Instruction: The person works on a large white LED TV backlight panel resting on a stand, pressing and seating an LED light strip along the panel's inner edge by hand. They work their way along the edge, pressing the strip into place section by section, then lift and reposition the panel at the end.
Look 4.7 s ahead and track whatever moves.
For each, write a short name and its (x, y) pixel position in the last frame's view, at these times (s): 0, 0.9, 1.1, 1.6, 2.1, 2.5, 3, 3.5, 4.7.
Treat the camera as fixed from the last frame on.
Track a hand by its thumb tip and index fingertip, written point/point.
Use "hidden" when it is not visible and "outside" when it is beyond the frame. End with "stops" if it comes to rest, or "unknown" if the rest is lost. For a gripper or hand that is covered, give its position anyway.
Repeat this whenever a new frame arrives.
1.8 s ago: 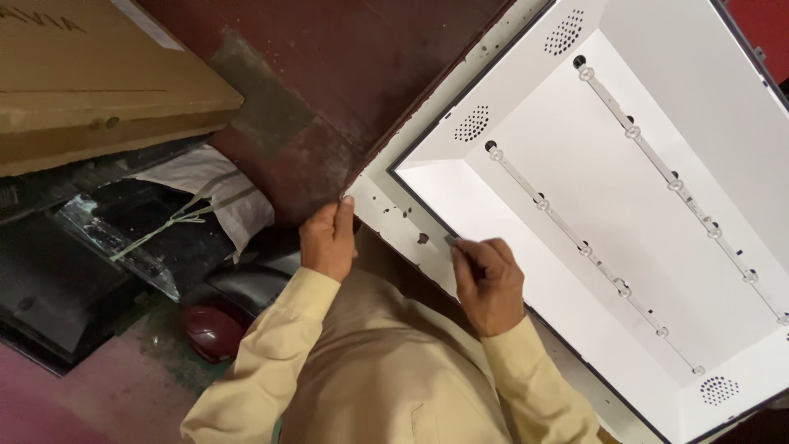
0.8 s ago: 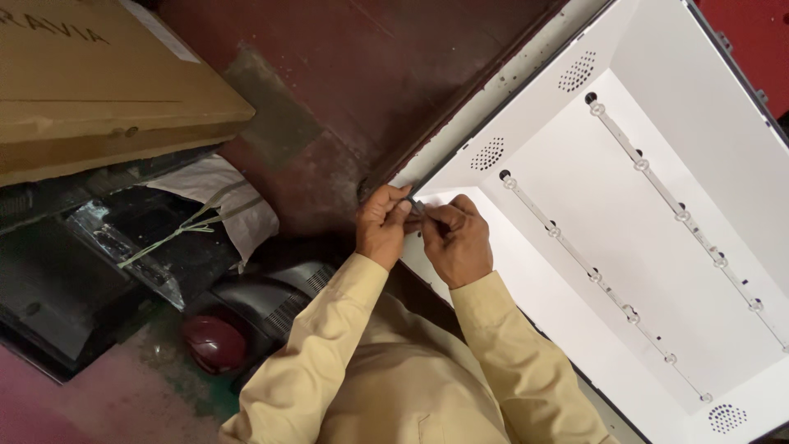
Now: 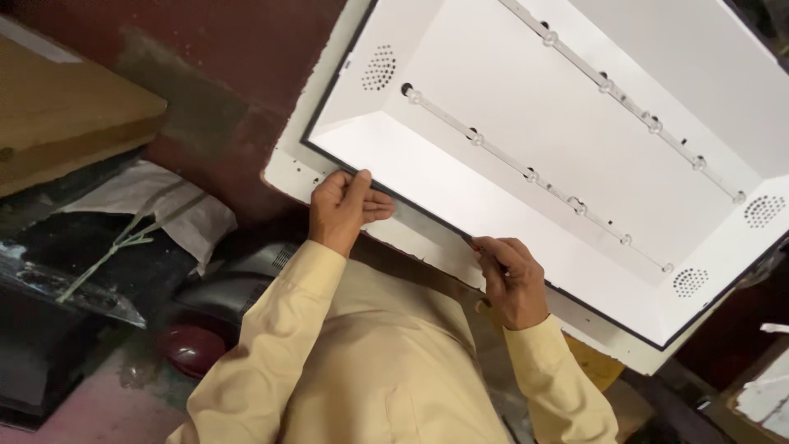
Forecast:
white LED TV backlight panel: (570, 142) (573, 145) (570, 144) (572, 141) (585, 141) (585, 141) (587, 142) (589, 143) (605, 158)
small metal blade: (471, 239) (462, 229) (435, 214) (449, 221) (502, 253) (515, 259) (517, 261) (513, 261) (542, 279)
left hand: (366, 173)/(370, 190) (399, 198)/(403, 204) (397, 198)/(403, 202) (399, 194)/(404, 195) (397, 194)/(401, 201) (429, 224)/(433, 228) (468, 237)/(474, 240) (469, 237)/(474, 239) (504, 260)/(516, 264)
right hand: (483, 254)/(479, 240) (468, 239)/(464, 232) (448, 231)/(443, 219) (455, 229)/(453, 221) (510, 261)/(509, 257) (526, 270)/(524, 266) (527, 275)/(523, 268) (524, 274)/(519, 263) (553, 294)/(548, 282)

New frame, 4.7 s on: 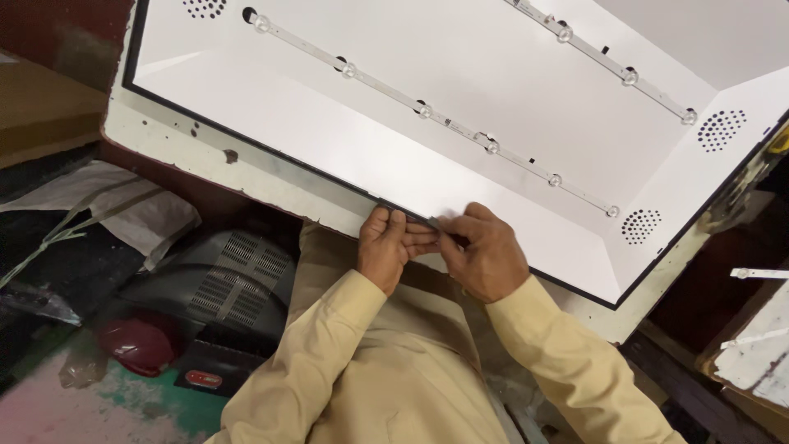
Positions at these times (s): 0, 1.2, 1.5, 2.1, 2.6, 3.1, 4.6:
white LED TV backlight panel: (481, 64) (468, 59) (469, 57) (467, 55) (465, 54) (467, 60) (472, 61)
small metal blade: (434, 222) (435, 224) (430, 221) (423, 215) (418, 213) (478, 242) (442, 226)
right hand: (446, 238)/(442, 226) (445, 237)/(445, 227) (441, 236)/(439, 224) (435, 228)/(433, 217) (429, 226)/(426, 214) (488, 254)/(484, 244) (454, 240)/(449, 226)

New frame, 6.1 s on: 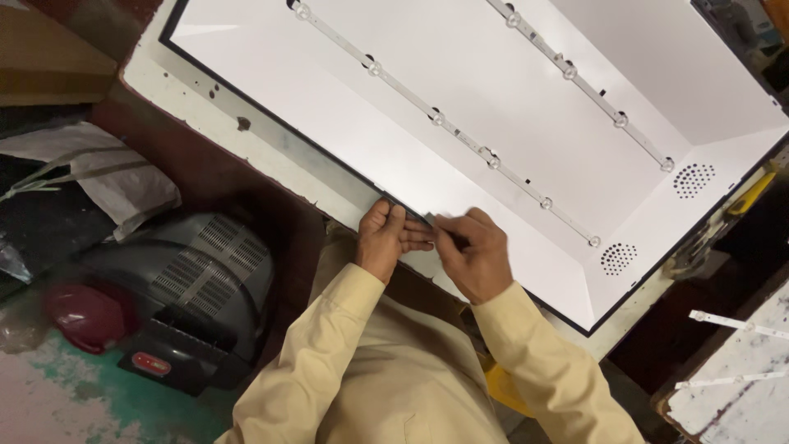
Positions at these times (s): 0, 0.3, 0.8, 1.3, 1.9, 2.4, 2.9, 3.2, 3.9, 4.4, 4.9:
small metal blade: (430, 218) (434, 225) (423, 217) (413, 209) (409, 207) (410, 208) (411, 209) (398, 199) (436, 220) (447, 226) (413, 210)
left hand: (400, 201)/(415, 207) (400, 201)/(415, 206) (401, 201)/(415, 207) (404, 199)/(416, 205) (404, 199)/(415, 206) (402, 198)/(416, 202) (402, 198)/(415, 202) (403, 195)/(414, 199) (400, 197)/(394, 199) (298, 192)/(292, 184) (373, 208)/(370, 193)
right hand: (439, 230)/(438, 221) (442, 237)/(440, 226) (431, 229)/(430, 219) (422, 221)/(422, 213) (416, 218)/(417, 209) (418, 217)/(419, 210) (419, 217)/(419, 211) (406, 212)/(408, 203) (442, 230)/(442, 224) (454, 234)/(453, 228) (421, 221)/(418, 211)

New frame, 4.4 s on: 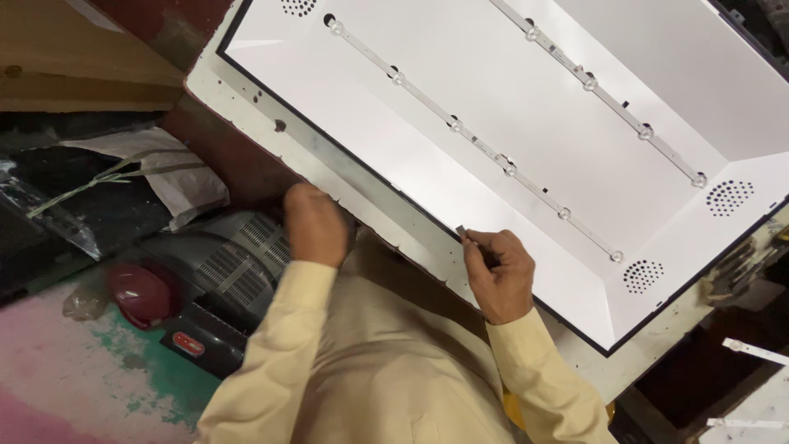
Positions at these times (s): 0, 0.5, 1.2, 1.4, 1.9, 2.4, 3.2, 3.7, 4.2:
white LED TV backlight panel: (502, 86) (502, 86) (497, 83) (496, 84) (492, 83) (488, 79) stops
small metal blade: (461, 232) (429, 215) (403, 191) (410, 199) (402, 192) (405, 195) (394, 184) (403, 191) (386, 177)
left hand: (324, 193)/(320, 185) (393, 212)/(392, 198) (409, 201)/(407, 199) (409, 201)/(407, 200) (411, 200)/(410, 194) (410, 198)/(410, 195) (402, 189)/(396, 183) stops
right hand: (468, 240)/(467, 235) (436, 226)/(434, 216) (412, 206)/(412, 198) (418, 210)/(420, 202) (407, 200)/(411, 196) (414, 202)/(413, 196) (402, 196)/(402, 190) (413, 201)/(412, 193) (390, 189)/(394, 182)

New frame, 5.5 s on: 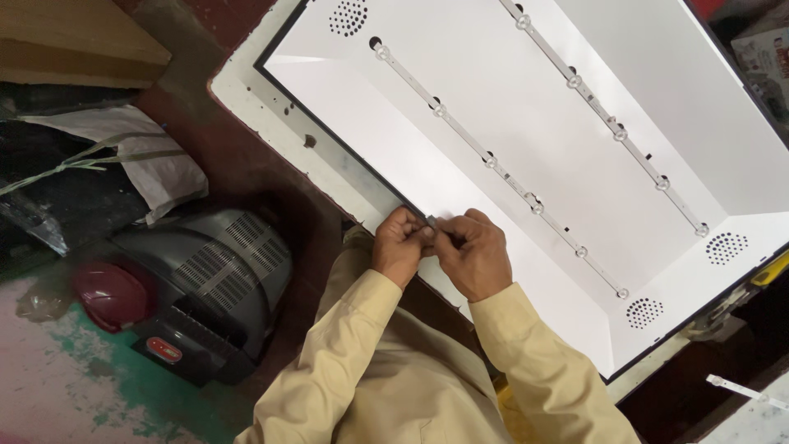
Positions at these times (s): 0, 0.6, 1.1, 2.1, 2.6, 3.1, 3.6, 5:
white LED TV backlight panel: (535, 126) (532, 124) (533, 121) (529, 122) (528, 121) (525, 119) (523, 117) (518, 115)
small metal blade: (433, 222) (429, 217) (420, 211) (411, 204) (405, 197) (397, 191) (397, 191) (385, 181)
left hand: (434, 226)/(430, 220) (434, 224)/(431, 217) (419, 215)/(415, 208) (414, 208)/(410, 202) (411, 211)/(410, 199) (411, 204)/(409, 195) (395, 189)/(389, 181) (394, 192)/(387, 182)
right hand: (437, 233)/(440, 229) (435, 228)/(437, 222) (427, 222)/(427, 213) (415, 212)/(417, 206) (407, 208)/(412, 201) (404, 201)/(407, 194) (405, 200)/(407, 194) (386, 191)/(395, 185)

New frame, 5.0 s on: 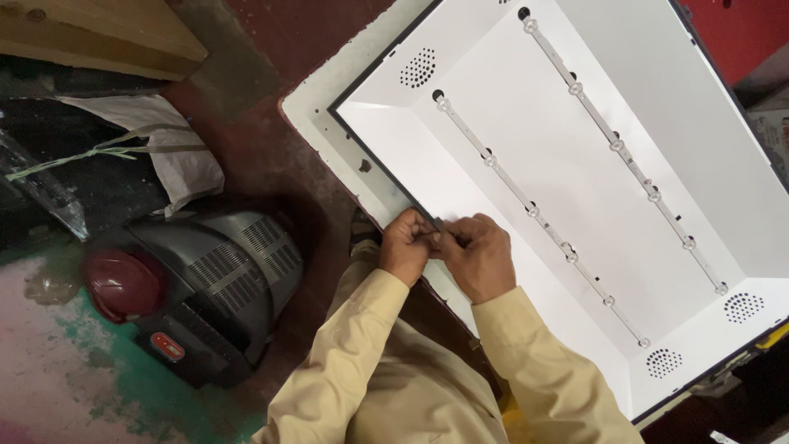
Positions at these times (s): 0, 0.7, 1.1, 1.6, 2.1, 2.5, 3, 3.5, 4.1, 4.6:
small metal blade: (439, 224) (436, 218) (434, 215) (433, 213) (418, 198) (412, 190) (420, 197) (412, 188) (403, 175) (420, 233)
left hand: (440, 232)/(437, 223) (442, 225)/(440, 216) (439, 229)/(440, 219) (445, 226)/(440, 221) (429, 199)/(426, 202) (428, 199)/(435, 197) (421, 197)/(417, 187) (420, 194)/(414, 188) (415, 180)/(412, 180) (408, 233)/(410, 227)
right hand: (440, 235)/(447, 228) (439, 227)/(444, 220) (439, 223)/(441, 215) (436, 223)/(440, 215) (424, 206)/(429, 203) (420, 200)/(424, 197) (420, 205)/(429, 203) (411, 199)/(423, 195) (407, 181)/(410, 180) (431, 245)/(429, 238)

